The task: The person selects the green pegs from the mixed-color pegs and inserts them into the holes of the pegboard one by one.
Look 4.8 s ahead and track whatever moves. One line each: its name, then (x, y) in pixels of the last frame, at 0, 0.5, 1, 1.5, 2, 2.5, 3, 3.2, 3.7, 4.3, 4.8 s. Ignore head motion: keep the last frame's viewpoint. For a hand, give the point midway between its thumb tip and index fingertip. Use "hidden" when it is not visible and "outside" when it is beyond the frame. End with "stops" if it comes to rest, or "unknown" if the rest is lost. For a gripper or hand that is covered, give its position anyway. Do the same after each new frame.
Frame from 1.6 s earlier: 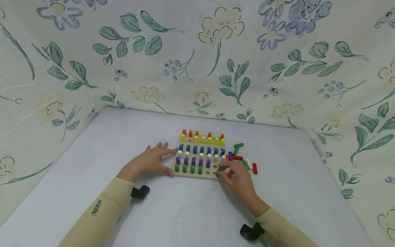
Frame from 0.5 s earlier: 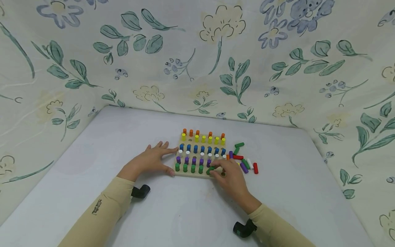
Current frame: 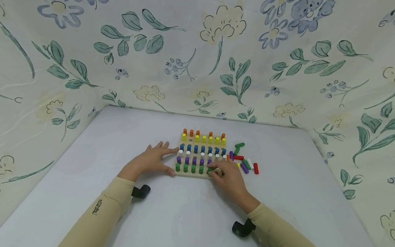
right hand: (198, 169) (199, 169) (202, 169) (207, 170) (212, 170) (218, 170) (224, 169) (226, 168) (231, 165) (236, 163) (235, 162)

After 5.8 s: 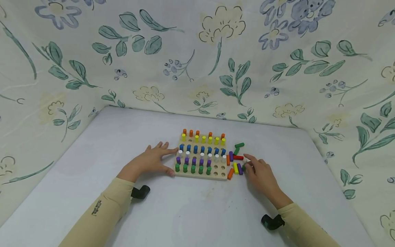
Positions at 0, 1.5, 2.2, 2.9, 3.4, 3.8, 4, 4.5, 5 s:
green peg: (244, 167) (244, 165) (242, 164) (235, 165) (230, 165) (225, 167) (222, 168) (219, 169) (217, 171)
right hand: (234, 159) (233, 164) (229, 164) (222, 165) (218, 166) (213, 166) (211, 167) (207, 169) (206, 171)

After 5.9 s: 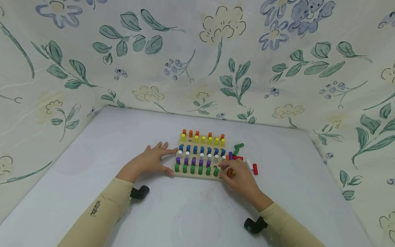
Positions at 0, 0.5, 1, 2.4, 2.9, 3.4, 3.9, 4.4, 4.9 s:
right hand: (208, 170) (212, 168) (216, 164) (224, 152) (224, 150) (224, 150) (224, 149) (226, 147) (230, 145)

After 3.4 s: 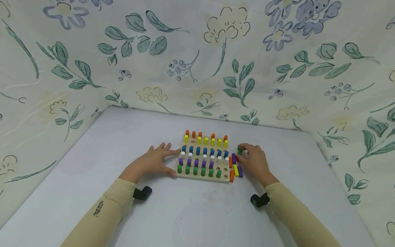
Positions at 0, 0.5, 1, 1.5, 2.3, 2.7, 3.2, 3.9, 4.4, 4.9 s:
green peg: (240, 152) (240, 152) (239, 155) (239, 156) (240, 154) (241, 154) (241, 154) (237, 158) (232, 163) (228, 168)
right hand: (227, 151) (227, 151) (229, 149) (233, 146) (228, 154) (229, 154) (228, 154) (224, 158) (220, 163) (216, 168)

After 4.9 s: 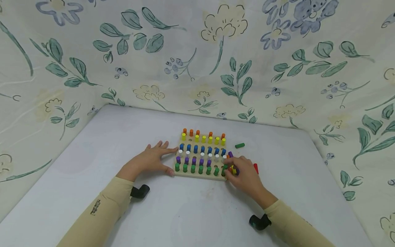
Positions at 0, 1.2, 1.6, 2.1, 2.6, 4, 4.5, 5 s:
right hand: (213, 166) (215, 171) (221, 166) (225, 160) (228, 153) (228, 145) stops

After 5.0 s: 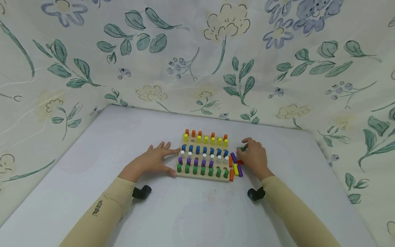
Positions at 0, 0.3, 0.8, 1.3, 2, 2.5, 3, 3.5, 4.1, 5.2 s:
green peg: (243, 149) (244, 149) (243, 152) (241, 153) (242, 151) (242, 151) (240, 152) (239, 154) (233, 158) hidden
right hand: (230, 146) (230, 146) (231, 146) (233, 146) (230, 149) (230, 150) (228, 152) (226, 154) (221, 158) unknown

